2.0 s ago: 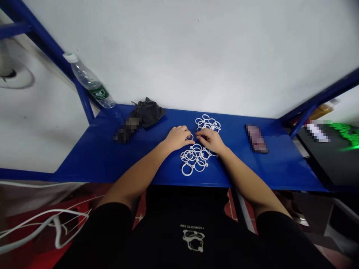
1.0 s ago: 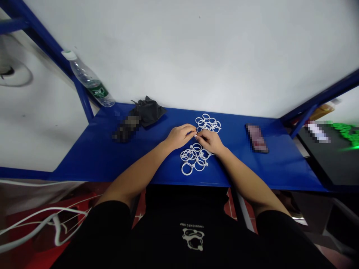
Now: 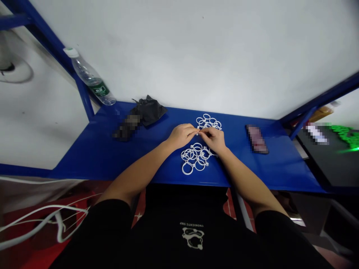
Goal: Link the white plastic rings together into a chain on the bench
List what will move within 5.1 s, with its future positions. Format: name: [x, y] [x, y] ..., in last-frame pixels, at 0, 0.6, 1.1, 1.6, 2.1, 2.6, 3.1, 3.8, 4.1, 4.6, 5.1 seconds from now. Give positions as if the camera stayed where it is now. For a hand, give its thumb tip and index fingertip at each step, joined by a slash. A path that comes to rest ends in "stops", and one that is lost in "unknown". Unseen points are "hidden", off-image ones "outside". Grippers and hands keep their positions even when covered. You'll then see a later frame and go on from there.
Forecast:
white plastic ring: [205, 152] [205, 152] [205, 152] [205, 152] [205, 152] [205, 152] [205, 152] [201, 145] [196, 140] [196, 136] [197, 137]
white plastic ring: [197, 148] [197, 148] [199, 143] [201, 137] [201, 137] [202, 136] [209, 130] hidden hidden hidden hidden
left hand: [196, 132]/[200, 132] [192, 139]/[194, 139] [194, 144]/[193, 143] [196, 136]/[196, 136] [196, 135]/[197, 136] [197, 135]/[197, 136] [196, 145]/[196, 143] [200, 150]/[198, 146] [197, 143]/[193, 141] [198, 140]/[199, 131] [197, 135]/[198, 130]
right hand: [199, 132]/[200, 133] [196, 145]/[195, 142] [199, 142]/[197, 141] [199, 136]/[198, 133] [197, 139]/[197, 134] [199, 138]/[198, 136] [208, 128]/[206, 127] [207, 130]/[204, 130] [202, 135]/[200, 134] stops

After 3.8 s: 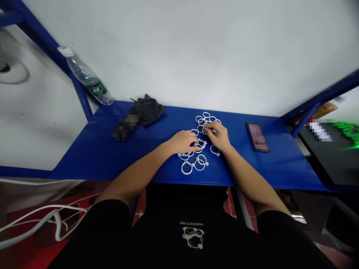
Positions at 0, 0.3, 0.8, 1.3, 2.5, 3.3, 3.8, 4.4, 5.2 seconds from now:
white plastic ring: hidden [197, 147] [197, 147] [197, 147] [197, 147] [195, 146] [193, 139] [206, 128] hidden
white plastic ring: [200, 144] [195, 139] [195, 135] [196, 136] [196, 134] [207, 128] hidden hidden hidden
left hand: [199, 149]/[197, 145] [196, 142]/[192, 140] [197, 139]/[198, 130] [196, 134]/[198, 129] [193, 136]/[199, 129] [196, 144]/[198, 141] [193, 133]/[194, 134] [196, 138]/[198, 127] [195, 140]/[198, 131]
right hand: [206, 128]/[204, 129] [201, 134]/[199, 133] [200, 136]/[198, 135] [201, 134]/[199, 135] [202, 132]/[199, 132] [210, 125]/[209, 124] [199, 138]/[197, 137] [208, 127]/[206, 123] [205, 142]/[204, 141]

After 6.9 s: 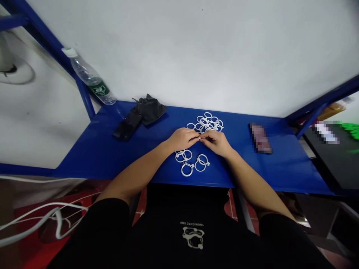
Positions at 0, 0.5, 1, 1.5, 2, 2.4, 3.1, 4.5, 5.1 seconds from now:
white plastic ring: [187, 155] [187, 155] [187, 155] [187, 155] [187, 155] [187, 155] [187, 155] [198, 140] [199, 137]
white plastic ring: [180, 150] [180, 150] [180, 150] [186, 143] [195, 137] [196, 138] [199, 136] hidden hidden
left hand: [198, 138]/[198, 139] [198, 138]/[194, 142] [182, 137]/[186, 138] [183, 139]/[186, 140] [191, 135]/[194, 134] [194, 135]/[197, 133] [198, 135]/[195, 138] [195, 137]/[195, 137] [198, 136]/[199, 136]
right hand: [201, 139]/[199, 139] [201, 139]/[199, 141] [208, 130]/[205, 128] [203, 136]/[201, 133] [198, 140]/[198, 137] [200, 139]/[198, 138] stops

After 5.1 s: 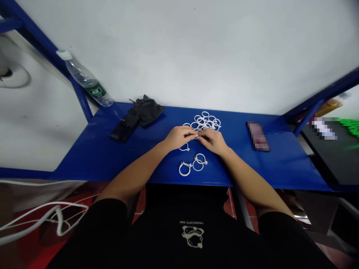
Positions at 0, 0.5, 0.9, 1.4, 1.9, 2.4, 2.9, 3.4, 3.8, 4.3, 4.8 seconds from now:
white plastic ring: [200, 158] [200, 158] [200, 158] [200, 158] [200, 158] [200, 158] [200, 158] [201, 139] [198, 138] [198, 135] [197, 135]
white plastic ring: [183, 146] [183, 146] [183, 146] [188, 143] [192, 139] [195, 137] hidden hidden hidden hidden hidden
left hand: [195, 135]/[197, 135] [196, 135]/[195, 136] [194, 134]/[194, 132] [188, 140]/[190, 141] [196, 136]/[196, 138] [195, 134]/[195, 134] [191, 134]/[193, 132] [199, 144]/[204, 139] [199, 141]/[199, 136] [195, 134]/[199, 131] [195, 133]/[198, 132]
right hand: [197, 137]/[196, 137] [199, 136]/[195, 136] [200, 133]/[197, 133] [202, 133]/[200, 132] [196, 139]/[196, 140] [199, 136]/[197, 136] [199, 157]/[200, 154] [202, 137]/[204, 141] [199, 135]/[205, 141] [200, 134]/[204, 138] [198, 136]/[196, 135]

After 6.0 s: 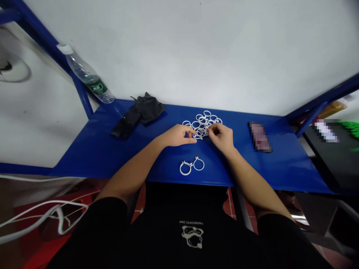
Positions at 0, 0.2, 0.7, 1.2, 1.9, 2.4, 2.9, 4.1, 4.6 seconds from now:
white plastic ring: [186, 169] [186, 169] [186, 169] [186, 169] [186, 169] [186, 169] [171, 171] hidden hidden
white plastic ring: [199, 164] [199, 164] [199, 154] [196, 141] [200, 137] [204, 140] hidden hidden hidden
white plastic ring: [186, 167] [186, 167] [189, 157] [188, 149] [188, 149] [187, 148] [187, 148] [190, 141] [195, 137]
left hand: [195, 141]/[196, 136] [192, 162]/[196, 152] [196, 153]/[198, 151] [195, 137]/[198, 138] [195, 134]/[198, 136] [188, 150]/[185, 145] [174, 169]/[179, 159] [189, 133]/[190, 136] [197, 140]/[197, 140]
right hand: [208, 129]/[209, 129] [207, 128]/[208, 123] [205, 130]/[204, 129] [199, 138]/[196, 136] [200, 138]/[201, 141] [204, 129]/[209, 136] [190, 146]/[191, 146] [198, 142]/[197, 142] [199, 138]/[199, 139]

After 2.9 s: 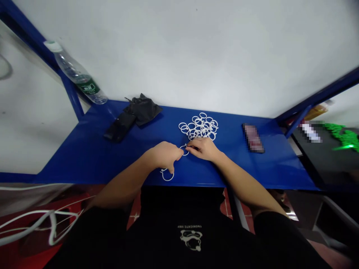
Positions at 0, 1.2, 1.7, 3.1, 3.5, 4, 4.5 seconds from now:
white plastic ring: [168, 174] hidden hidden [186, 141] [187, 141] hidden hidden
white plastic ring: [184, 150] [187, 143] [191, 139] hidden hidden hidden hidden
left hand: [171, 172]/[176, 162] [185, 135]/[187, 138] [194, 142]/[194, 142] [192, 129]/[189, 126] [195, 135]/[197, 126] [193, 136]/[197, 134] [194, 137]/[199, 137]
right hand: [187, 149]/[188, 148] [195, 144]/[194, 144] [196, 140]/[196, 141] [191, 143]/[190, 137] [195, 139]/[193, 139] [196, 139]/[194, 139] [194, 140]/[198, 139]

